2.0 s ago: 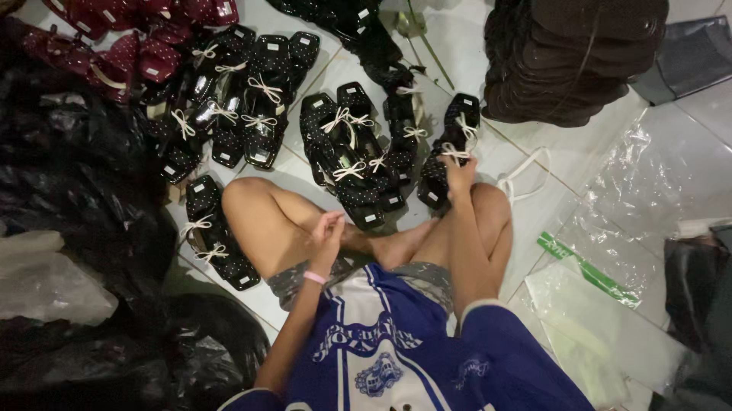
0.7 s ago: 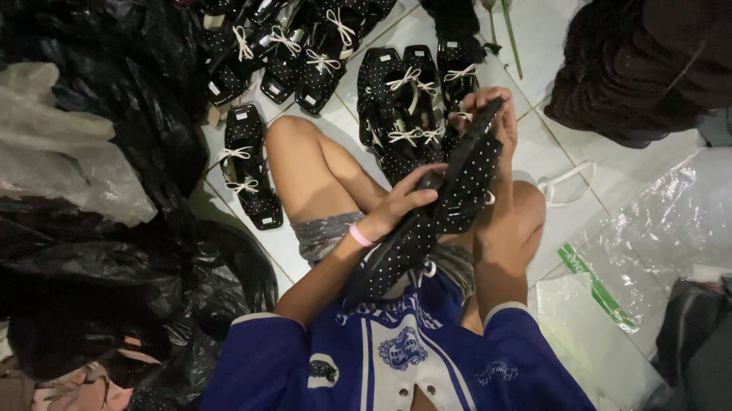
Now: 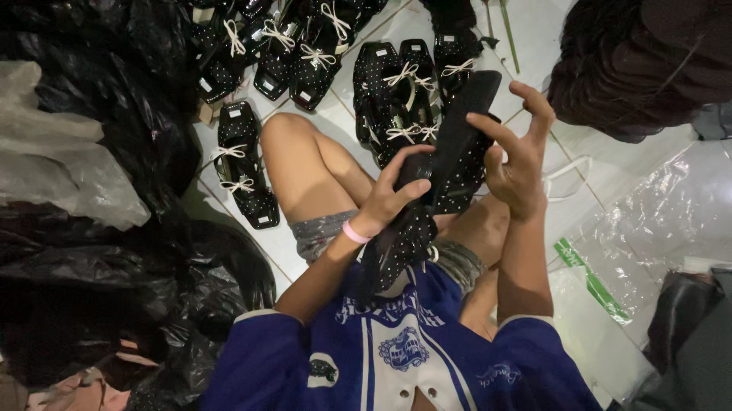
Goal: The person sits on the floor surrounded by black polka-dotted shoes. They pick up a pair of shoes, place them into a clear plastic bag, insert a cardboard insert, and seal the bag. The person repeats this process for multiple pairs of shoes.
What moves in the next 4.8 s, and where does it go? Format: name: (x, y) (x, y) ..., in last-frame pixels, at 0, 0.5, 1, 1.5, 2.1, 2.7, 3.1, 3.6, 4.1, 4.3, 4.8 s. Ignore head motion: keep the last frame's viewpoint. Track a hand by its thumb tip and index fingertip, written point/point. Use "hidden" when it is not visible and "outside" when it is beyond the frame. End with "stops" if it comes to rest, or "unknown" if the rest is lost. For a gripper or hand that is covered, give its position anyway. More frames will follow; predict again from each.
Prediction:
pair of black polka-dot shoes with white bows: (432, 183) (422, 167) (402, 148) (403, 137) (385, 136) (399, 148) (389, 151) (398, 151) (404, 128) (430, 162) (518, 94)
left hand: (426, 185)/(431, 150) (415, 156)/(414, 131) (398, 139)/(391, 115) (389, 181)/(388, 129) (363, 125)/(393, 123) (383, 118)/(415, 126) (374, 109)/(409, 115) (384, 132)/(409, 131) (391, 146)/(400, 133) (424, 172)/(406, 135) (396, 173)/(397, 158)
right hand: (490, 140)/(474, 117) (443, 212)/(429, 184) (404, 227)/(403, 199) (421, 217)/(425, 198) (417, 222)/(431, 194) (436, 184)/(420, 161) (435, 218)/(418, 202) (431, 218)/(419, 193) (421, 198)/(445, 139) (426, 166)/(434, 153) (525, 76)/(512, 90)

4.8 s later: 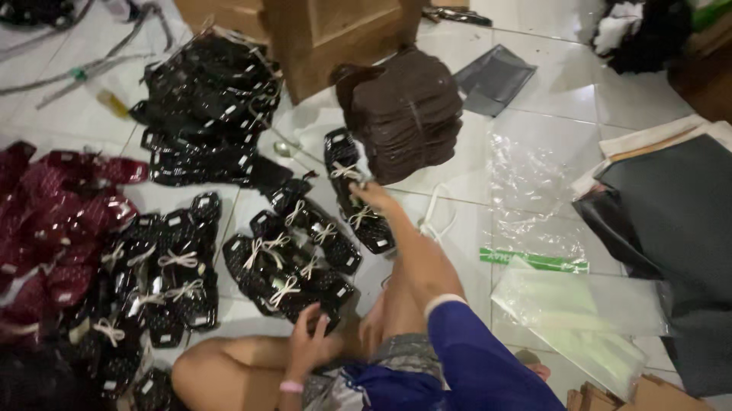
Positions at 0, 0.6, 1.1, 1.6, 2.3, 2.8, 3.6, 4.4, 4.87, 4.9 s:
clear plastic bag: hidden hidden (663, 339) (663, 339) (663, 339) (637, 322) (616, 295) (582, 362) (335, 305) (317, 299)
left hand: (326, 317)/(319, 304) (400, 346)/(402, 339) (429, 381)/(433, 373) (425, 371)/(427, 365) (416, 364)/(421, 352) (406, 365)/(405, 350) (426, 357)/(427, 348) (505, 336)/(484, 276) (267, 302)/(274, 296) (252, 307)/(261, 303)
right hand: (346, 184)/(351, 194) (596, 400)/outside (531, 344)/(538, 333) (530, 328)/(535, 309) (548, 307)/(567, 301) (571, 306)/(573, 305) (642, 271)/(637, 271) (567, 234)/(562, 246) (431, 257)/(432, 228) (430, 265)/(433, 234)

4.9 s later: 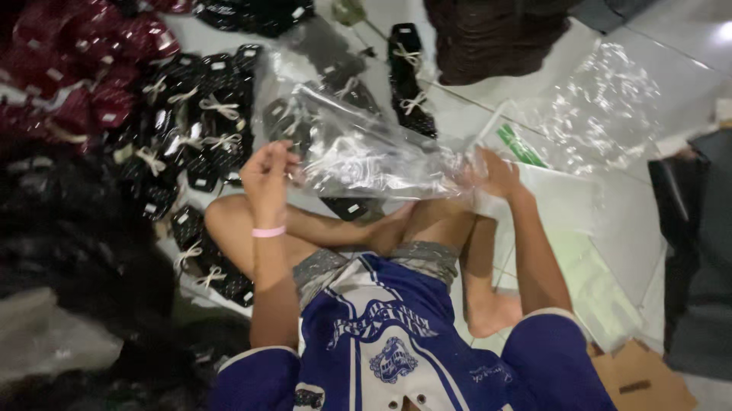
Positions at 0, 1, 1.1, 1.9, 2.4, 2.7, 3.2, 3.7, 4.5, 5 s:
clear plastic bag: (360, 143) (324, 195) (331, 185) (444, 185) (424, 120) (377, 170) (378, 151) (399, 144) (383, 131) (381, 158)
left hand: (282, 150)/(291, 149) (293, 201)/(294, 199) (288, 193)/(289, 188) (383, 142)/(375, 125) (362, 172)/(350, 146) (419, 172)/(413, 149) (376, 150)/(380, 141) (354, 130)/(367, 149) (380, 241)/(382, 233) (393, 270)/(395, 269)
right hand: (464, 175)/(478, 146) (353, 212)/(338, 203) (359, 194)/(349, 186) (467, 142)/(466, 143) (498, 124)/(507, 131) (434, 148)/(438, 162) (464, 150)/(506, 125) (509, 126)/(523, 104) (431, 159)/(429, 142) (418, 119)/(424, 101)

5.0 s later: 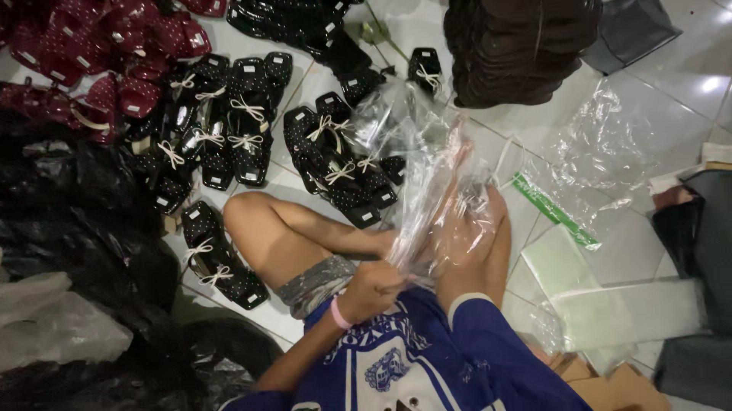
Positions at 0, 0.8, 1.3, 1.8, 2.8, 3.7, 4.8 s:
clear plastic bag: (429, 183) (443, 217) (433, 207) (440, 179) (408, 119) (410, 165) (396, 177)
left hand: (404, 286)/(406, 285) (383, 336)/(370, 336) (340, 300)/(317, 259) (367, 181)/(371, 179) (400, 6)/outside (453, 200)/(454, 180) (334, 177)/(315, 161)
right hand: (435, 140)/(442, 123) (432, 114)/(449, 98) (467, 88)/(492, 81) (466, 76)/(494, 67) (453, 66)/(490, 57) (418, 143)/(422, 141) (476, 179)/(483, 201)

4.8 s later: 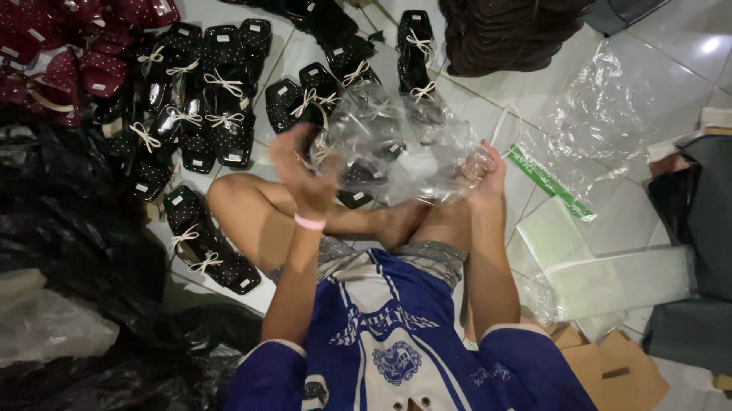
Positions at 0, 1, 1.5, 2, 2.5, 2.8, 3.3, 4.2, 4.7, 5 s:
clear plastic bag: (400, 148) (409, 162) (402, 152) (404, 134) (449, 163) (478, 183) (480, 212) (473, 170) (445, 187) (434, 170)
left hand: (334, 149)/(313, 132) (369, 152)/(337, 133) (337, 138)/(333, 129) (379, 158)/(375, 123) (410, 116)/(412, 115) (493, 143)/(500, 99) (447, 228)/(446, 219) (418, 195)/(414, 187) (448, 191)/(446, 184) (408, 177)/(406, 149)
right hand: (484, 149)/(491, 172) (470, 128)/(468, 145) (482, 131)/(476, 130) (427, 166)/(422, 163) (499, 204)/(490, 186) (489, 187)/(521, 171) (500, 202)/(503, 182) (511, 118)/(540, 103) (445, 182)/(437, 157) (453, 195)/(436, 170)

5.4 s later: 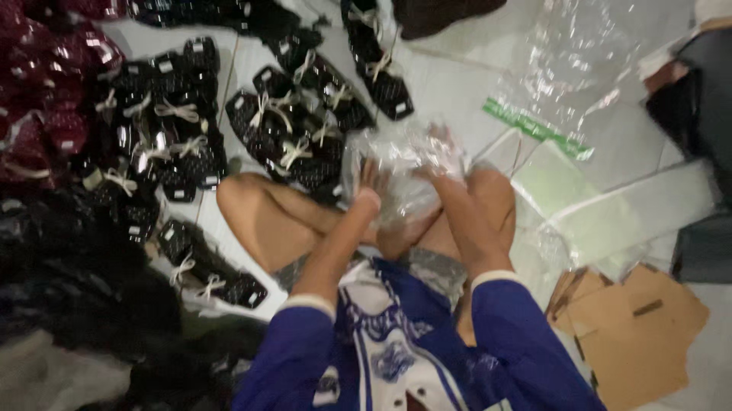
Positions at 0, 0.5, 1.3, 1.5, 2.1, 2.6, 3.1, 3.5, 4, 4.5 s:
clear plastic bag: (400, 171) (402, 169) (430, 183) (430, 183) (430, 183) (430, 183) (419, 148) (414, 155) (431, 152) (418, 132)
brown cardboard insert: (640, 331) (640, 331) (654, 355) (667, 354) (546, 273) (532, 271) (479, 217) (490, 218) (489, 205) (467, 171)
left hand: (387, 190)/(391, 166) (391, 206)/(395, 193) (432, 262)/(432, 258) (458, 280)/(459, 276) (431, 237)/(430, 215) (439, 253)/(433, 235) (386, 161)/(382, 158) (390, 170)/(382, 155) (417, 162)/(420, 160) (387, 188)/(383, 181)
right hand: (414, 183)/(400, 151) (403, 187)/(391, 155) (608, 342)/(610, 348) (597, 353)/(600, 356) (585, 287)/(574, 257) (566, 299)/(566, 285) (525, 232)/(535, 206) (552, 226)/(553, 210) (524, 219)/(533, 199) (499, 183)/(514, 163)

